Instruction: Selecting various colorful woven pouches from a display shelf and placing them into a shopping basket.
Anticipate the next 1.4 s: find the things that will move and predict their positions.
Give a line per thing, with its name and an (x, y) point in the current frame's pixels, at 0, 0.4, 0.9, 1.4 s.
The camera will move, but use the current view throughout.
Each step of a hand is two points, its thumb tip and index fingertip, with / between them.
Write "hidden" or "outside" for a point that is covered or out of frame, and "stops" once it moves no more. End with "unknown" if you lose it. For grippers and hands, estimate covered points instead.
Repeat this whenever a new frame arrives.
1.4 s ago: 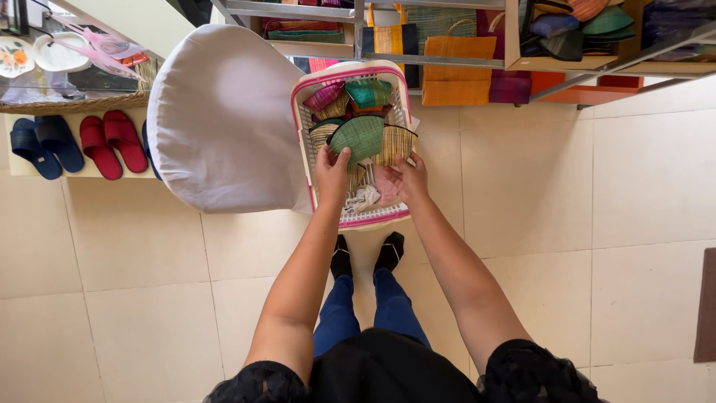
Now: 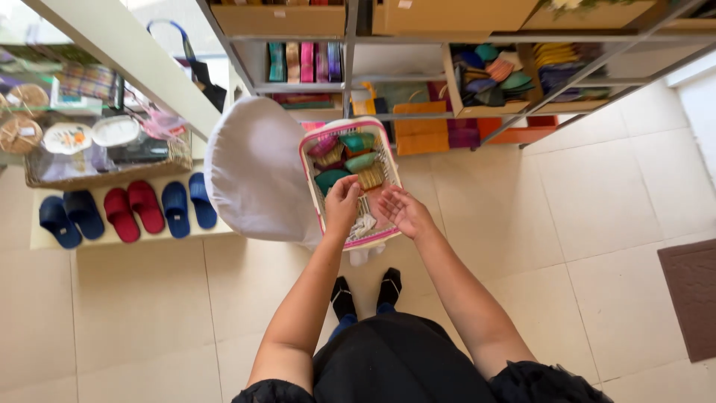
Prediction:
left hand: (356, 185)/(357, 177) (386, 173)/(390, 161) (466, 135)/(469, 117) (549, 93)/(547, 76)
right hand: (396, 192)/(395, 186) (434, 186)/(433, 175) (501, 155)/(497, 144) (595, 110)/(588, 100)

